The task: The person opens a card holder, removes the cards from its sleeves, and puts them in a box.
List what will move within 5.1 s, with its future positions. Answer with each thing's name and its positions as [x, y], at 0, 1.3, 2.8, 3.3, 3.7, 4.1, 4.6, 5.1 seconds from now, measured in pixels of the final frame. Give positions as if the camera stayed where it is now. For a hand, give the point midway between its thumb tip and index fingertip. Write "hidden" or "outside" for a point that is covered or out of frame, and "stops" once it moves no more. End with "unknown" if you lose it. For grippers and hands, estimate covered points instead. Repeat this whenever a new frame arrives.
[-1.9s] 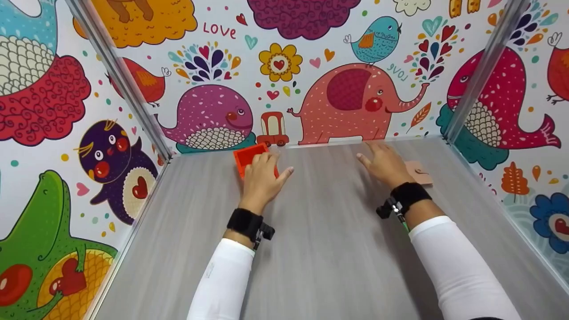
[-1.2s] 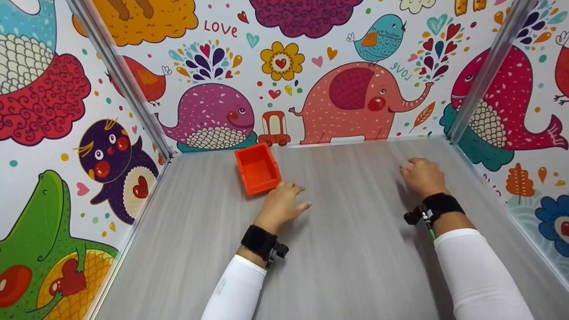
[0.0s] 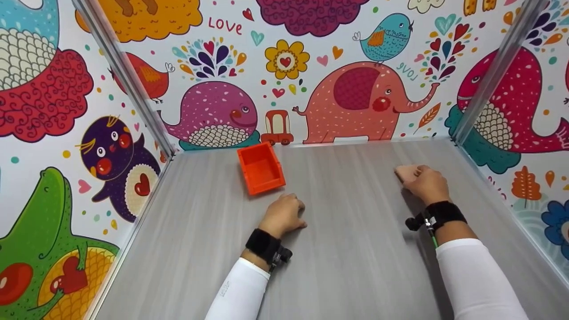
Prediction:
pink card holder with clear sleeves: [408, 174] [316, 204] [317, 211] [316, 211] [316, 210] [319, 210] [318, 208] [316, 207]
left hand: [304, 223] [309, 213] [310, 221] [310, 221] [310, 220] [310, 221] [315, 204] [312, 200]
right hand: [411, 179] [317, 214] [325, 213] [325, 215] [327, 213] [331, 203] [335, 193] [330, 191]

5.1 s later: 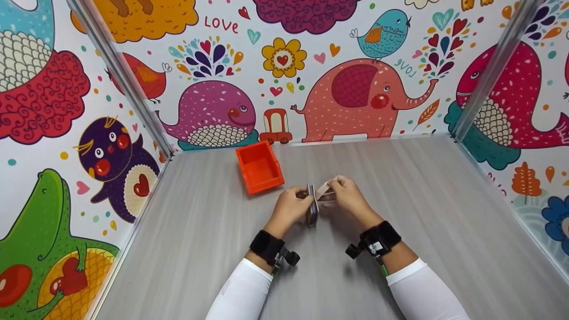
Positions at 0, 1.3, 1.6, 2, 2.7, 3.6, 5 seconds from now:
left hand: [311, 198] [302, 206] [301, 208] [303, 213] [303, 213] [308, 216] [311, 217]
right hand: [328, 189] [345, 191] [353, 199] [356, 202] [327, 192] [324, 207] [322, 207]

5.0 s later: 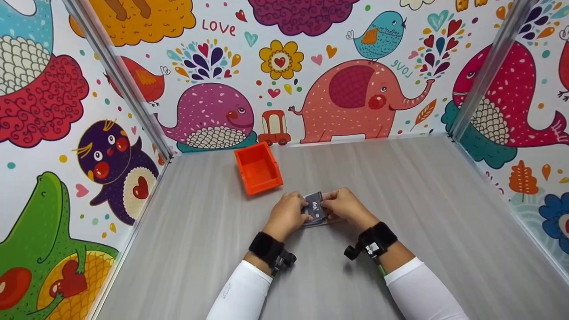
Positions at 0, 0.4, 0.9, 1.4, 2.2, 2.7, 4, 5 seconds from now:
black VIP card: [314, 207] [315, 206] [326, 197] [317, 186] [299, 177] hidden hidden [263, 180]
left hand: [309, 217] [309, 218] [307, 209] [306, 189] [296, 183] [264, 177] [272, 188] [304, 215]
right hand: [320, 208] [320, 207] [332, 198] [323, 189] [320, 197] [329, 214] [333, 219] [330, 218]

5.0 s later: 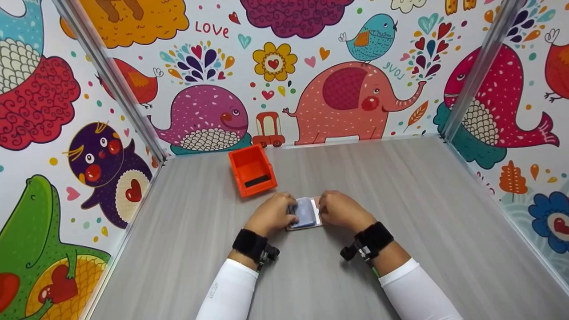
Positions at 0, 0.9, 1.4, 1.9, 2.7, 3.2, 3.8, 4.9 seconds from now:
black VIP card: hidden hidden [302, 212] [302, 212] [305, 211] [305, 211] [308, 209] [319, 205]
right hand: [325, 220] [304, 218] [321, 204] [327, 203] [316, 210] [314, 210] [313, 207] [323, 204]

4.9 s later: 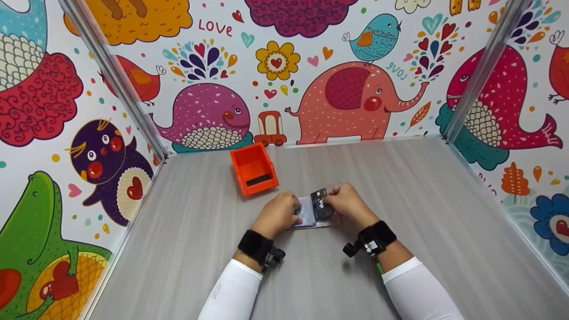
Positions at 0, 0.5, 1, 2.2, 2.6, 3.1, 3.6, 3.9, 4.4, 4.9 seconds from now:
black VIP card: [321, 204] [311, 193] [309, 191] [267, 178] [269, 178] [269, 176] [256, 179] stops
left hand: [301, 220] [299, 193] [304, 194] [260, 181] [263, 183] [264, 188] [281, 189] [299, 210] [297, 219] [297, 220]
right hand: [325, 204] [317, 196] [313, 195] [326, 220] stops

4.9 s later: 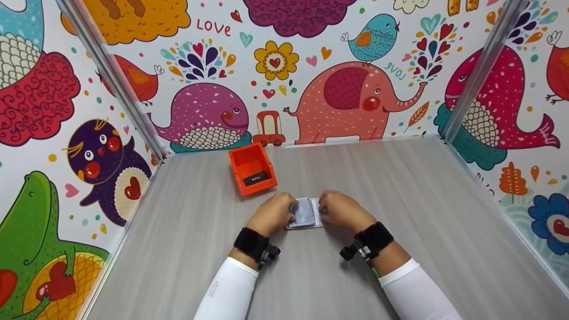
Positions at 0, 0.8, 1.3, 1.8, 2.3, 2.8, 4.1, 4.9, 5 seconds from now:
right hand: [323, 220] [305, 216] [308, 218] [321, 205] [329, 208] [321, 212] [313, 208] stops

